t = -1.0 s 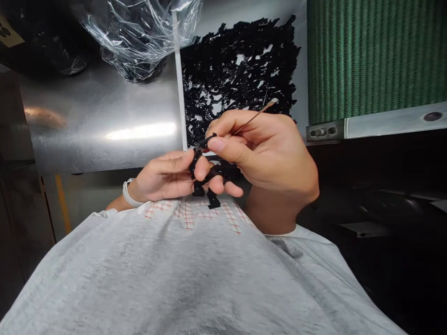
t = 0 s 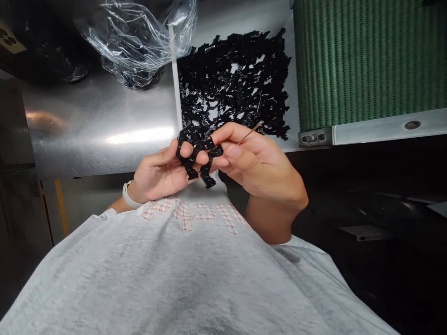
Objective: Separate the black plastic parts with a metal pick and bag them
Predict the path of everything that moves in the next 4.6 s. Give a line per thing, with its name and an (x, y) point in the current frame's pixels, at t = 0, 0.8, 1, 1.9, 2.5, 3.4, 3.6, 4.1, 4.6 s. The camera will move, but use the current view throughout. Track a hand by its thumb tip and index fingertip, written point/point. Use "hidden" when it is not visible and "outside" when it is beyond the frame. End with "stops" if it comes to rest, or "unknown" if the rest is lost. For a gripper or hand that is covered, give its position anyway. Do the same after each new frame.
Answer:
thin metal pick: (242, 140) (241, 144) (249, 148) (241, 145) (237, 150) (232, 157) (230, 157) (229, 160) (256, 146)
bunch of black plastic parts: (198, 155) (198, 155) (204, 151) (206, 155) (202, 161) (195, 165) (193, 165) (186, 162) (184, 154)
left hand: (174, 134)/(189, 164) (194, 151)/(201, 175) (207, 164)/(213, 166) (188, 154)/(214, 138) (207, 169)/(198, 157) (197, 155)/(198, 173) (199, 158)/(201, 174) (185, 157)/(187, 170) (174, 145)/(180, 159)
right hand: (222, 146)/(208, 152) (206, 152)/(207, 151) (208, 161)/(212, 150) (215, 141)/(211, 150) (219, 144)/(211, 156) (197, 153)/(193, 159) (198, 155)/(191, 156) (204, 148)/(193, 152) (229, 135)/(219, 142)

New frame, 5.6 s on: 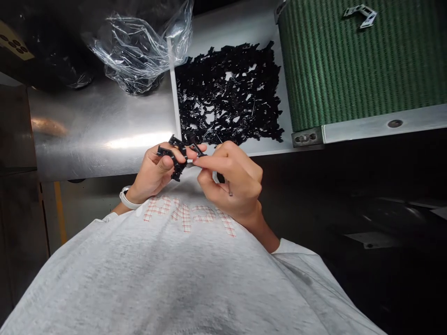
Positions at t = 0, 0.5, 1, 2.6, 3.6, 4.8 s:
thin metal pick: (227, 181) (238, 161) (239, 151) (230, 169) hidden (219, 200)
bunch of black plastic parts: (177, 156) (177, 156) (165, 155) (179, 170) (186, 198) (167, 155)
left hand: (175, 152)/(179, 165) (170, 153)/(180, 164) (151, 146)/(169, 159) (164, 166)/(178, 181) (158, 202)/(180, 217) (155, 141)/(175, 166)
right hand: (204, 162)/(187, 169) (204, 154)/(201, 154) (221, 145)/(219, 148) (184, 195)/(172, 150) (188, 240)/(183, 129) (176, 162)/(168, 165)

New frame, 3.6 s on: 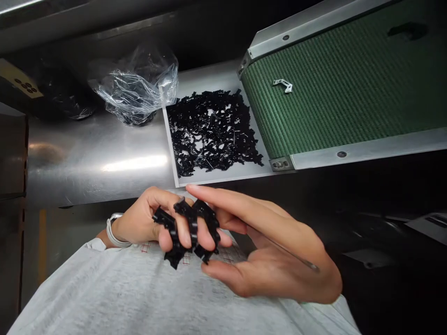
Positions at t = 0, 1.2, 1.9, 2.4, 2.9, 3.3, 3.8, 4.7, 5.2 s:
thin metal pick: (279, 246) (215, 230) (224, 217) (221, 202) (226, 206) (227, 208) (226, 157) hidden hidden
bunch of black plastic parts: (187, 230) (165, 186) (166, 189) (165, 195) (172, 201) (177, 203) (125, 76) hidden hidden
left hand: (163, 235)/(182, 247) (157, 176)/(173, 195) (160, 182)/(175, 198) (154, 192)/(172, 205) (149, 199)/(172, 212) (167, 204)/(168, 219) (133, 66)/(139, 83) (150, 134)/(147, 127) (146, 164)/(144, 160)
right hand: (191, 272)/(184, 178) (174, 191)/(167, 195) (176, 199)/(171, 193) (174, 213)/(182, 180) (175, 214)/(177, 181) (182, 213)/(181, 184) (206, 159)/(205, 150) (199, 159)/(206, 156) (199, 160)/(206, 155)

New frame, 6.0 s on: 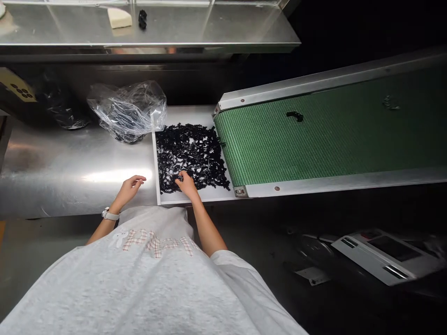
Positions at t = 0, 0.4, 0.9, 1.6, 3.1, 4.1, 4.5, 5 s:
bunch of black plastic parts: (180, 178) (190, 171) (167, 176) (179, 180) (175, 177) (174, 186) (167, 183) (166, 179)
left hand: (145, 180)/(146, 177) (152, 174)/(154, 172) (165, 159)/(173, 161) (177, 165)/(180, 166) (172, 174)/(176, 169) (179, 181)/(176, 190) (170, 171)/(168, 181) (162, 167)/(166, 177)
right hand: (171, 178)/(175, 175) (179, 168)/(183, 164) (159, 178)/(161, 170) (177, 176)/(180, 170) (179, 172)/(174, 169) (172, 175)/(168, 175) (167, 185)/(168, 181) (169, 189)/(165, 184)

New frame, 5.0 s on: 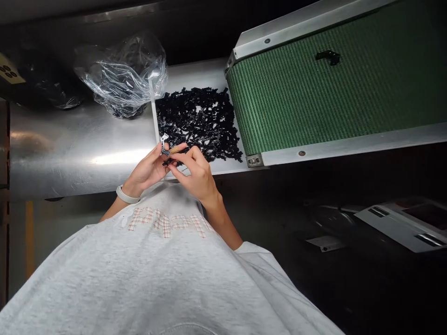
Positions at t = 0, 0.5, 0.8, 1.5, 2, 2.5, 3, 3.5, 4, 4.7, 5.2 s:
thin metal pick: (191, 169) (199, 180) (193, 183) (193, 164) (194, 158) (195, 153) (188, 157) (182, 162) (186, 159) (221, 163) (212, 192)
bunch of black plastic parts: (168, 153) (171, 156) (175, 163) (163, 153) (149, 149) (152, 153) (155, 158) (161, 170) (158, 165) (168, 173) (166, 177)
left hand: (163, 140)/(167, 151) (166, 145)/(166, 158) (169, 155)/(168, 167) (155, 147)/(157, 157) (144, 143)/(146, 153) (146, 148)/(150, 157) (145, 152)/(150, 162) (152, 164)/(153, 175) (149, 160)/(150, 171) (153, 166)/(158, 184) (155, 169)/(162, 187)
right hand: (172, 163)/(168, 158) (184, 156)/(177, 159) (177, 160)/(171, 166) (172, 162)/(174, 156) (169, 162)/(173, 157) (176, 151)/(176, 149) (164, 166)/(166, 161) (161, 183)/(169, 173) (163, 167)/(165, 159) (209, 159)/(199, 155) (191, 184)/(176, 190)

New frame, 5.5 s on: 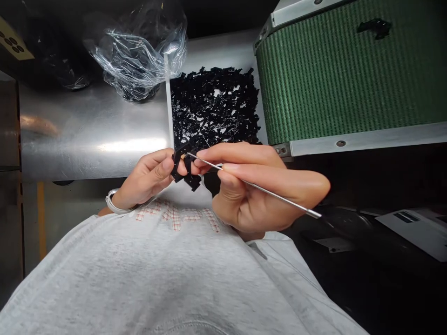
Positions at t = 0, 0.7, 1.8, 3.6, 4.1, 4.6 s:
thin metal pick: hidden hidden (241, 187) hidden hidden (288, 184)
bunch of black plastic parts: (187, 165) (188, 159) (188, 156) (190, 155) (190, 154) (184, 153)
left hand: (180, 156)/(183, 178) (173, 162)/(189, 175) (175, 164)/(192, 177) (177, 163)/(192, 175) (176, 161)/(192, 174) (171, 151)/(180, 169)

